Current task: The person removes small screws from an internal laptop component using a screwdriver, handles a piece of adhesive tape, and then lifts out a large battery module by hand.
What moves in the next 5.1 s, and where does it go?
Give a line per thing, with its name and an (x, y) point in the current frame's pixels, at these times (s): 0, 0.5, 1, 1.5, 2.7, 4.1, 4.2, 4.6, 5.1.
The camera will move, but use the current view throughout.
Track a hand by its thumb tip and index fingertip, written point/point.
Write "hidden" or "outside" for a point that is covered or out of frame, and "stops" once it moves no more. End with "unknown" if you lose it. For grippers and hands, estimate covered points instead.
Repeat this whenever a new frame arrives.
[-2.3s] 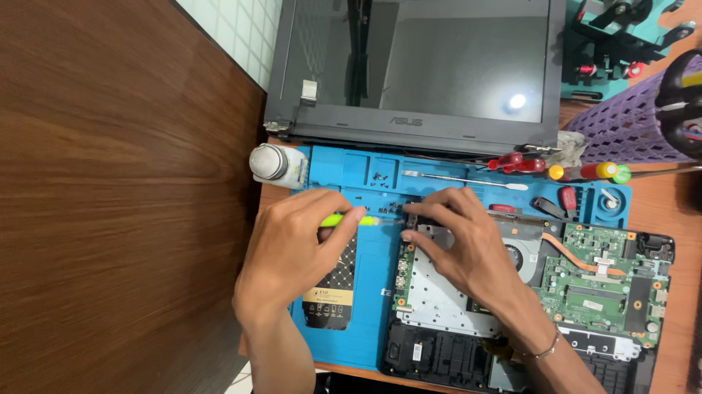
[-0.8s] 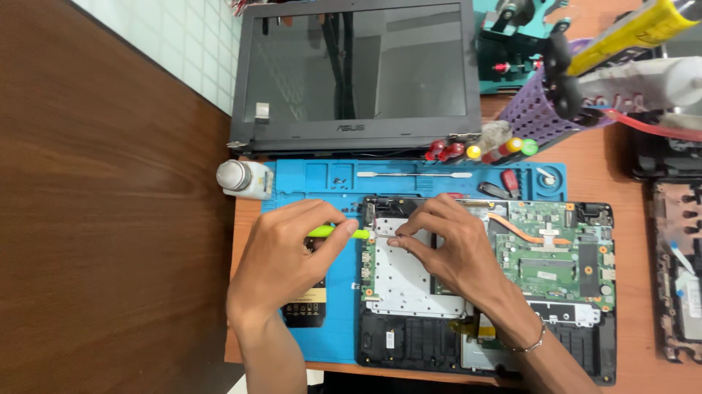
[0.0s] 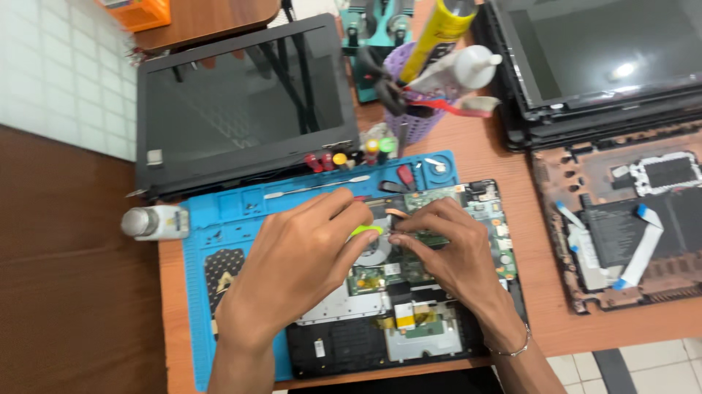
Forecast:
left hand: (373, 237)/(357, 227) (485, 200)/(485, 192) (503, 188)/(505, 181) (503, 197)/(524, 184) (500, 190)/(495, 184) (494, 191)/(495, 178) (506, 193)/(508, 183) (514, 204)/(519, 192) (504, 192)/(504, 179)
right hand: (394, 241)/(398, 226) (495, 214)/(516, 177) (505, 208)/(516, 181) stops

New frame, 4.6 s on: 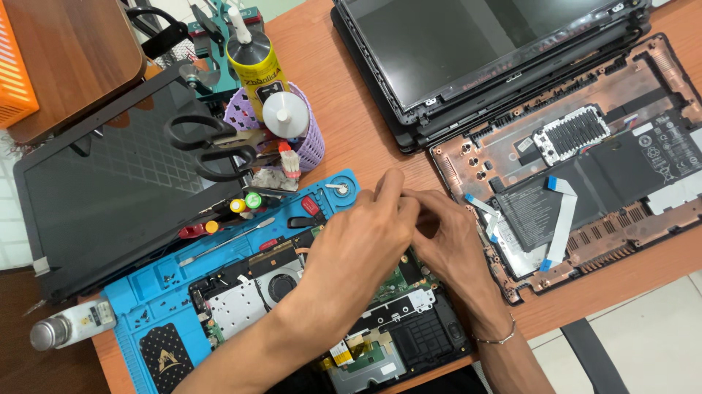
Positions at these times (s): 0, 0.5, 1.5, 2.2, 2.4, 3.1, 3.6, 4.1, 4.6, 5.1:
left hand: (387, 228)/(388, 214) (374, 218)/(371, 205) (386, 223)/(382, 213) (374, 224)/(371, 209) (384, 226)/(383, 209) (384, 231)/(383, 214) (386, 226)/(390, 209) (384, 225)/(383, 206) (377, 230)/(377, 219) (351, 242)/(344, 223)

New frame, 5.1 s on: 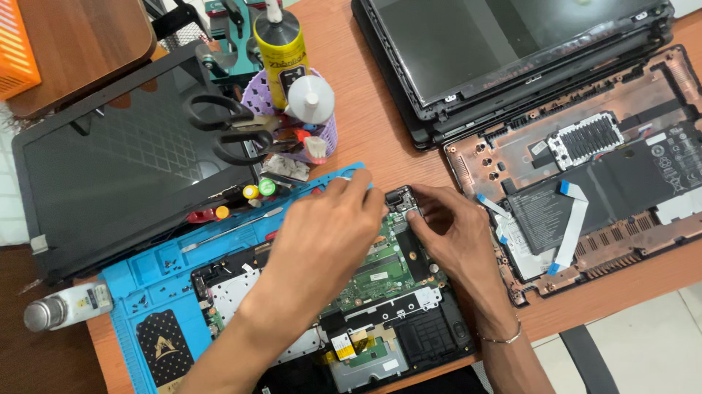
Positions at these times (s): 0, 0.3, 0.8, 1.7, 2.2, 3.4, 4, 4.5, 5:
lime green precision screwdriver: hidden hidden hidden (150, 311) (154, 341) (167, 347) (128, 348) (98, 380) (103, 375)
left hand: (367, 230)/(361, 210) (367, 220)/(369, 211) (385, 221)/(385, 213) (145, 313)/(143, 311) (145, 367)/(181, 355) (156, 365)/(181, 349) (128, 365)/(126, 351) outside/(94, 390) (105, 391)/(98, 387)
right hand: (408, 215)/(414, 184) (409, 215)/(415, 184) (410, 219)/(416, 186) (402, 218)/(385, 201) (284, 266)/(277, 232) (252, 283)/(241, 245) (223, 298)/(214, 265) (212, 306)/(199, 272) (171, 334)/(153, 302)

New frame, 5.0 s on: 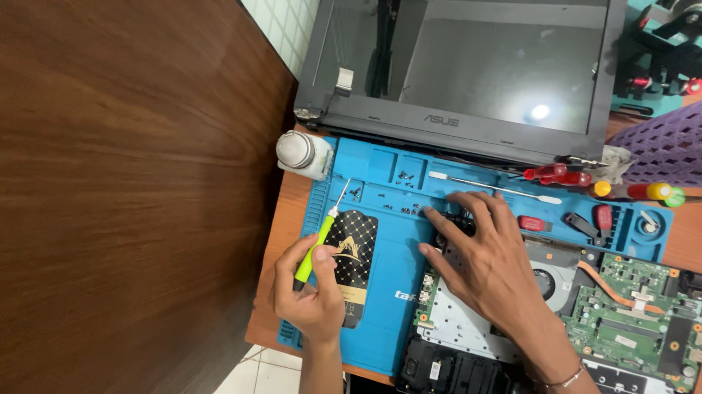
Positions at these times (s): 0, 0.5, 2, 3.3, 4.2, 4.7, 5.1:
lime green precision screwdriver: (324, 231) (357, 237) (384, 251) (378, 284) (414, 306) (430, 244) (438, 244)
left hand: (320, 248)/(311, 237) (352, 250)/(346, 239) (386, 259)/(376, 249) (354, 287)/(355, 282) (424, 313)/(419, 301) (443, 243)/(428, 241) (450, 244)/(432, 241)
right hand: (423, 251)/(429, 210) (426, 248)/(430, 205) (433, 246)/(448, 206) (446, 270)/(444, 254) (464, 288)/(461, 272) (477, 278)/(485, 243) (478, 278)/(484, 242)

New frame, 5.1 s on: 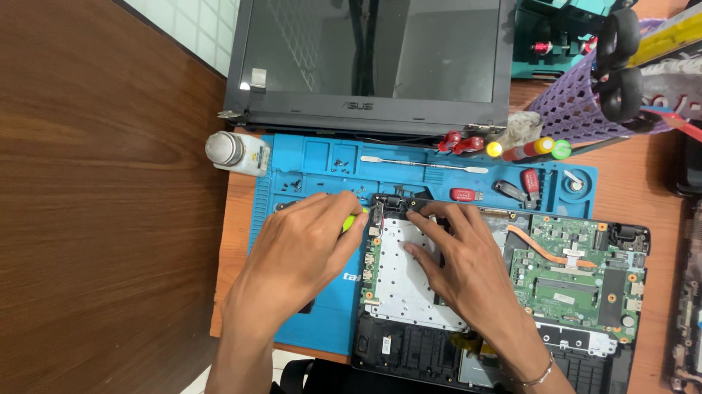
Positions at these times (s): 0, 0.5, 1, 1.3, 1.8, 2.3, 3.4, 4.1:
left hand: (361, 219)/(345, 219) (362, 226)/(364, 215) (360, 221)/(361, 215) (378, 213)/(351, 214) (368, 217)/(371, 208) (368, 212)/(365, 210) (395, 210)/(352, 204) (373, 207)/(357, 209)

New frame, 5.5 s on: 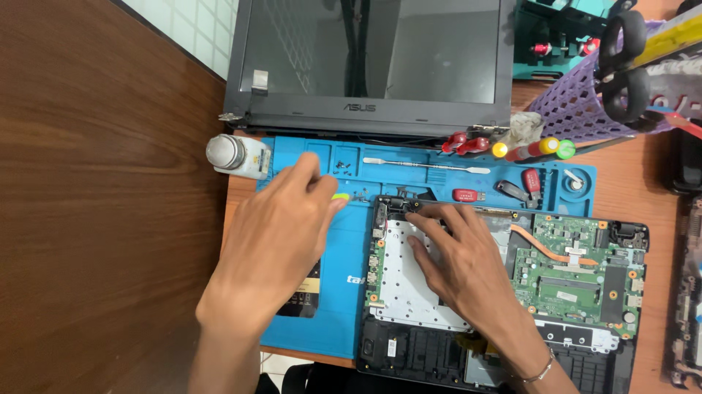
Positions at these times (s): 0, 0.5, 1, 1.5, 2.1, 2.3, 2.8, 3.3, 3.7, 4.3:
lime green precision screwdriver: (339, 197) (319, 209) (343, 218) (358, 214) (346, 216) (350, 217) hidden hidden hidden hidden
left hand: (344, 206)/(322, 203) (324, 216)/(306, 213) (346, 228)/(323, 231) (362, 222)/(341, 221) (345, 231)/(354, 222) (347, 232)/(358, 222) (370, 241)/(378, 238) (359, 223)/(361, 220) (365, 225)/(368, 212) (373, 224)/(370, 221)
right hand: (414, 245)/(410, 217) (423, 244)/(386, 202) (419, 254)/(395, 224) (422, 257)/(400, 225) (420, 258)/(400, 224) (421, 257)/(401, 223) (421, 262)/(409, 231) (421, 259)/(406, 226) (420, 259)/(407, 229) (422, 261)/(410, 231)

